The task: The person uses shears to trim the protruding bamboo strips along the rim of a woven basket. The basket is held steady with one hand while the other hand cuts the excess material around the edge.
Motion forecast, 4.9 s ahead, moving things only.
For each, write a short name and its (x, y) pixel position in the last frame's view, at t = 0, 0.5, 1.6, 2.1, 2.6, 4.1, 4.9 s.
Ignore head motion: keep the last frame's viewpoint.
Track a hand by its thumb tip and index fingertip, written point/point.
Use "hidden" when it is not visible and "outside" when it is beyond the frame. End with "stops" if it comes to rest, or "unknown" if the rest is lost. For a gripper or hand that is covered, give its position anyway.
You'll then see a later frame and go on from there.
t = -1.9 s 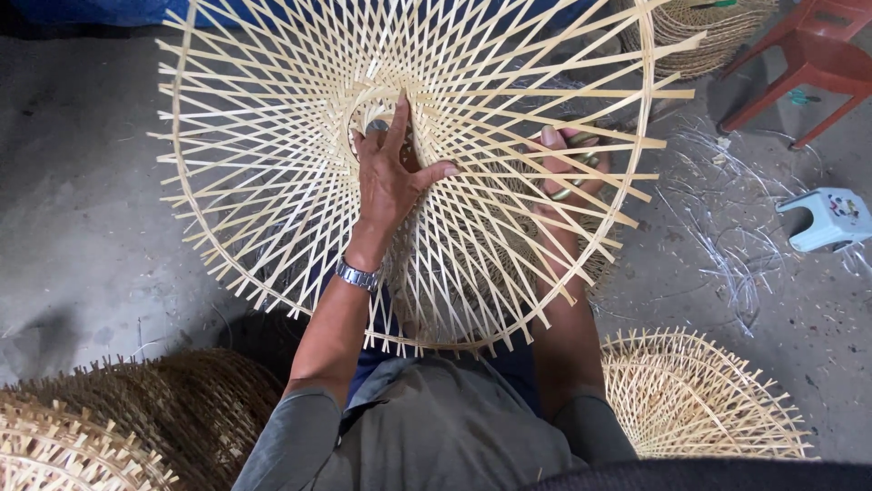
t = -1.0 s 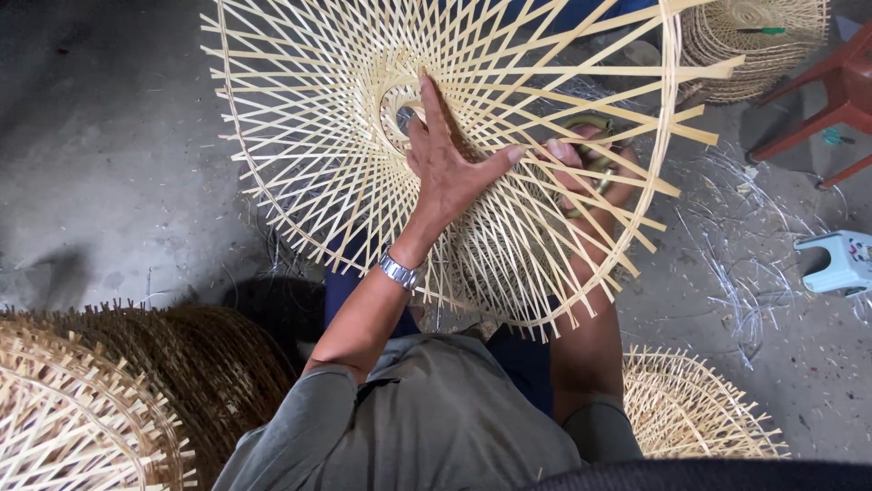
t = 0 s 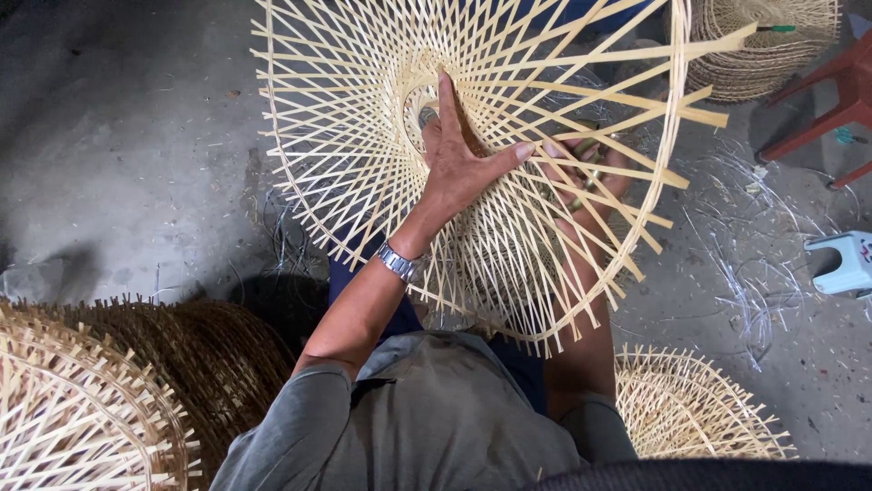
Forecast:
round woven bamboo basket: (436, 116) (425, 102) (315, 96) (316, 110) (330, 118) (325, 95) (331, 106)
brass-handled shears: (599, 150) (623, 138) (703, 108) (711, 113) (670, 143) (579, 202) (585, 175)
left hand: (528, 160)/(443, 75) (525, 155)/(434, 55) (453, 138)/(350, 55) (434, 134)/(347, 72) (421, 149)/(353, 82) (396, 143)/(346, 45) (394, 161)/(357, 67)
right hand: (569, 144)/(581, 134) (544, 146)/(549, 135) (635, 111)/(662, 112) (649, 100)/(675, 105) (621, 135)/(639, 142) (569, 199)/(559, 204) (571, 178)/(567, 191)

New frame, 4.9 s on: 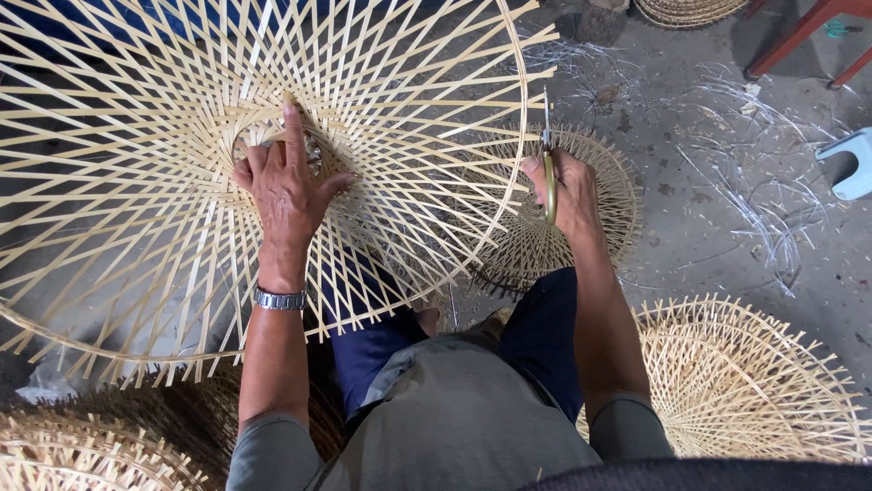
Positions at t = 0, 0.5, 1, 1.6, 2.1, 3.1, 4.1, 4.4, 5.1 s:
round woven bamboo basket: (275, 150) (268, 152) (273, 160) (274, 160) (269, 159) (279, 171) (278, 177) stops
brass-handled shears: (548, 153) (548, 162) (542, 160) (543, 159) (539, 173) (548, 193) (537, 182) (537, 183) (545, 176)
left hand: (355, 185)/(286, 108) (349, 188)/(278, 113) (349, 199)/(287, 119) (351, 201)/(287, 121) (344, 199)/(287, 119) (344, 214)/(306, 137) (343, 222)/(308, 142) (346, 221)/(309, 145) (347, 224)/(314, 150)
right hand: (532, 160)/(535, 172) (533, 172)/(532, 185) (530, 172)/(533, 182) (530, 167)/(529, 182) (523, 181)/(531, 202) (534, 200)/(533, 213) (522, 189)/(532, 206) (524, 193)/(535, 213) (530, 183)/(542, 203)

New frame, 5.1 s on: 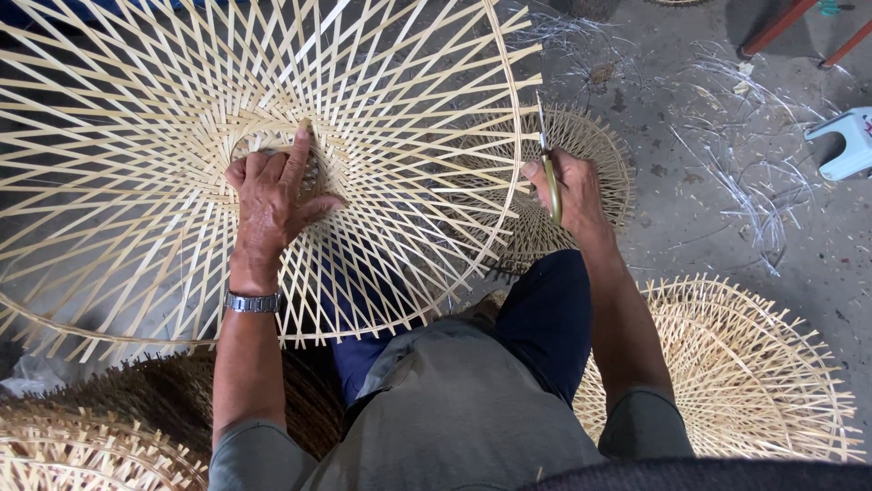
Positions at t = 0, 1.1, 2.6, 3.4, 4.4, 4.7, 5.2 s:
round woven bamboo basket: (272, 160) (288, 140) (283, 135) (286, 141) (292, 144) stops
brass-handled shears: (546, 155) (571, 168) (560, 168) (563, 152) (562, 162) (569, 166) (567, 156)
left hand: (342, 207)/(307, 129) (385, 163)/(302, 109) (378, 165)/(295, 100) (382, 174)/(307, 108) (385, 180)/(314, 114) (385, 182)/(316, 114) (387, 187)/(323, 117)
right hand: (532, 163)/(543, 184) (551, 175)/(567, 200) (548, 178)/(554, 196) (547, 162)/(559, 186) (546, 167)/(553, 192) (556, 174)/(553, 185) (552, 165)/(555, 179)

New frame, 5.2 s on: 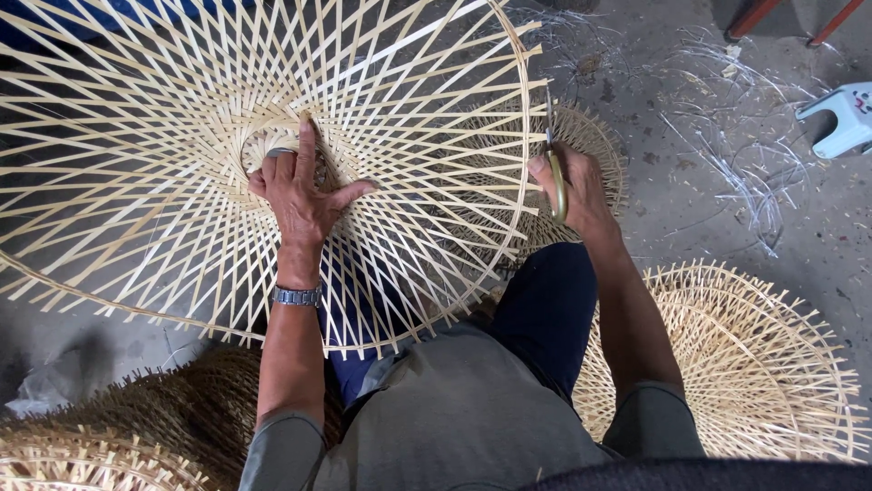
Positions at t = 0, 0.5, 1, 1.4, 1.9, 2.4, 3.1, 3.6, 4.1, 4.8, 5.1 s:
round woven bamboo basket: (282, 154) (285, 135) (286, 119) (282, 119) (275, 122) (268, 121) (271, 126) (263, 135) (271, 129) (281, 125) (285, 128)
brass-handled shears: (552, 150) (558, 150) (573, 132) (565, 133) (558, 142) (617, 106) (551, 131) (591, 128) (574, 127) (570, 118) (567, 115)
left hand: (375, 190)/(306, 124) (380, 179)/(313, 105) (384, 175)/(322, 89) (379, 176)/(316, 90) (375, 169)/(310, 93) (370, 163)/(303, 91) (365, 168)/(308, 101) (367, 171)/(293, 100) (367, 184)/(303, 99) (367, 187)/(323, 99) (368, 191)/(329, 105)
right hand: (537, 160)/(542, 174) (542, 163)/(553, 183) (560, 137)/(559, 149) (546, 146)/(549, 161) (530, 155)/(579, 173) (580, 113)/(606, 144) (536, 145)/(561, 159) (566, 135)/(562, 149) (557, 135)/(559, 139) (547, 127)/(563, 128) (548, 128)/(564, 139)

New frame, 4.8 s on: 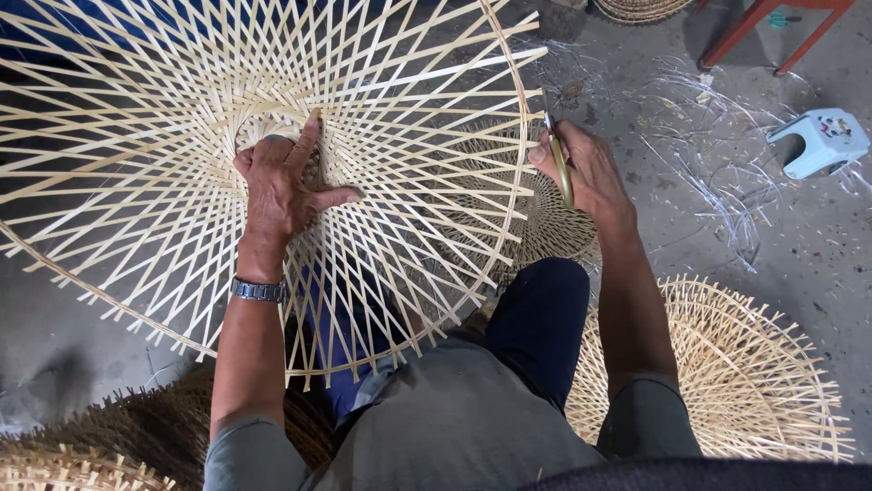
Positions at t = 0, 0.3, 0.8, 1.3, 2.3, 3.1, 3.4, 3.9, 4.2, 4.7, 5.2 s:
brass-handled shears: (553, 139) (551, 136) (553, 140) (560, 141) (539, 227) (518, 189) stops
left hand: (359, 204)/(318, 119) (360, 207)/(323, 125) (361, 207)/(327, 128) (360, 209)/(324, 129) (357, 179)/(304, 117) (368, 190)/(321, 127) (366, 191)/(323, 130) stops
right hand: (531, 147)/(547, 148) (532, 148)/(548, 159) (537, 147)/(544, 158) (542, 149)/(552, 172) (526, 226)/(522, 229) (501, 195)/(510, 203) (501, 198)/(514, 210) (503, 203)/(514, 216) (505, 204)/(515, 214) (506, 198)/(519, 208) (508, 194)/(517, 216)

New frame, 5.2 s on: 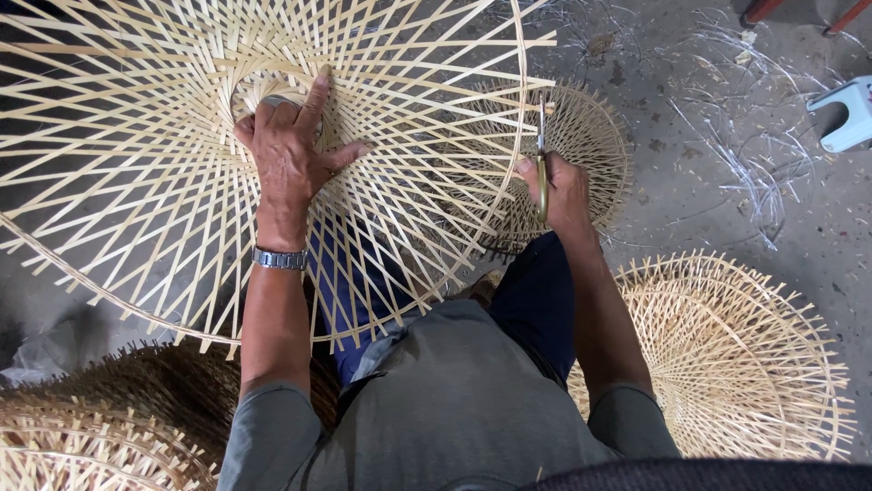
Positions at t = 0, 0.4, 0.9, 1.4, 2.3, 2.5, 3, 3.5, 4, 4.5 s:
round woven bamboo basket: (272, 105) (274, 111) (287, 121) (289, 117) (292, 107) (296, 105) (296, 107) (292, 108) (294, 107) (309, 105)
brass-handled shears: (541, 154) (540, 157) (539, 171) (541, 156) (555, 146) (557, 131) (556, 126) (556, 125) (558, 124) (561, 142)
left hand: (373, 155)/(325, 73) (371, 159)/(326, 81) (376, 166)/(336, 93) (379, 165)/(339, 91) (383, 159)/(343, 80) (384, 159)/(350, 79) (385, 161)/(351, 82) (383, 164)/(348, 81) (388, 163)/(351, 81) (393, 164)/(364, 84)
right hand: (527, 159)/(534, 183) (525, 160)/(531, 176) (522, 175)/(524, 187) (519, 160)/(534, 166) (537, 150)/(547, 159) (538, 136)/(551, 148) (537, 131)/(548, 146) (538, 130)/(548, 150) (540, 130)/(553, 152) (544, 148)/(550, 167)

